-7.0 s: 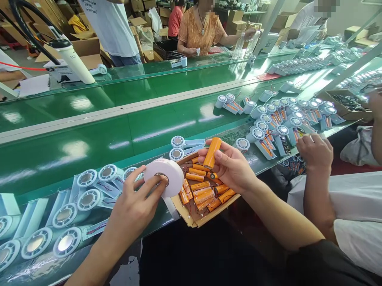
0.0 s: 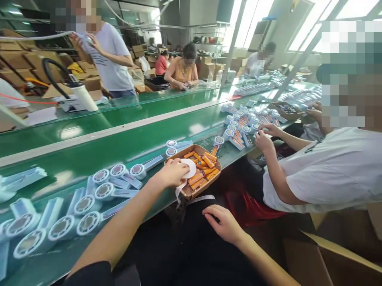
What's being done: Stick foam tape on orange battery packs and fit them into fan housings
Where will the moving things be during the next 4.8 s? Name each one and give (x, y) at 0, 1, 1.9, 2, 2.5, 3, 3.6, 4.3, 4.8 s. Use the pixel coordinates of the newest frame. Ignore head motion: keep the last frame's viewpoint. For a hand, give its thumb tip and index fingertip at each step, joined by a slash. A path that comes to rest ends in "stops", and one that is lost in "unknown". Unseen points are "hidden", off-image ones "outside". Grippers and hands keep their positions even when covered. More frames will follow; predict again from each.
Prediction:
white foam tape roll: (187, 168) (171, 182) (188, 178) (187, 176) (185, 171) stops
orange battery pack: hidden (193, 143) hidden hidden (212, 134) (190, 119) (168, 127) (176, 126) (182, 126)
light blue fan housing: (178, 143) (178, 143) (178, 143) (178, 143) (177, 141) (167, 134) (167, 134) (172, 130) (176, 126)
left hand: (183, 179)/(186, 174) (167, 193)/(172, 182) (177, 187)/(183, 192) unknown
right hand: (206, 214)/(201, 215) (202, 151)/(202, 149) unknown

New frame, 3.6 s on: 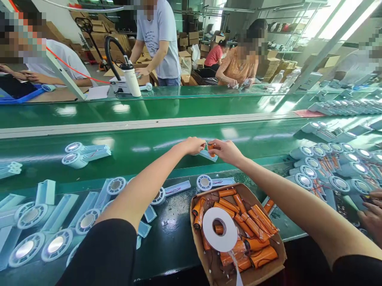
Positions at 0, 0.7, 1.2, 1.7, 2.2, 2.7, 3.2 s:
white foam tape roll: (219, 229) (220, 225) (221, 223) (209, 225) (198, 237) (203, 242) (212, 243)
orange battery pack: (211, 147) (224, 152) (235, 157) (267, 176) stops
light blue fan housing: (204, 153) (215, 153) (226, 154) (257, 174) stops
orange battery pack: hidden hidden hidden hidden (234, 234) (252, 243) hidden

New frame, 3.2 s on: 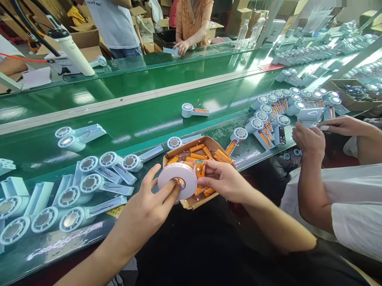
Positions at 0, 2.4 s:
white foam tape roll: (177, 181) (193, 172)
left hand: (164, 191)/(181, 186) (167, 129)/(169, 130)

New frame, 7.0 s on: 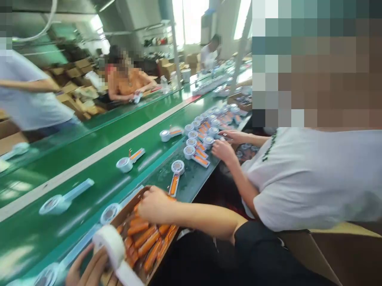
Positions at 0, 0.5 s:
right hand: (145, 215)/(150, 215) (147, 195)/(138, 196)

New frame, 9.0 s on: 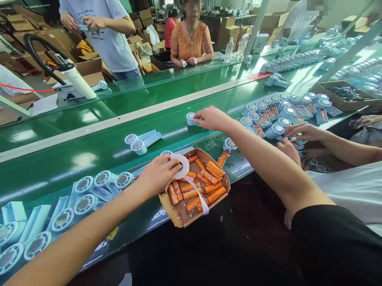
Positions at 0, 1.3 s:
white foam tape roll: (177, 167) (159, 177)
light blue fan housing: (195, 119) (212, 115)
left hand: (174, 179)/(179, 172) (159, 192)/(166, 176)
right hand: (194, 117)/(195, 119) (189, 160)/(180, 155)

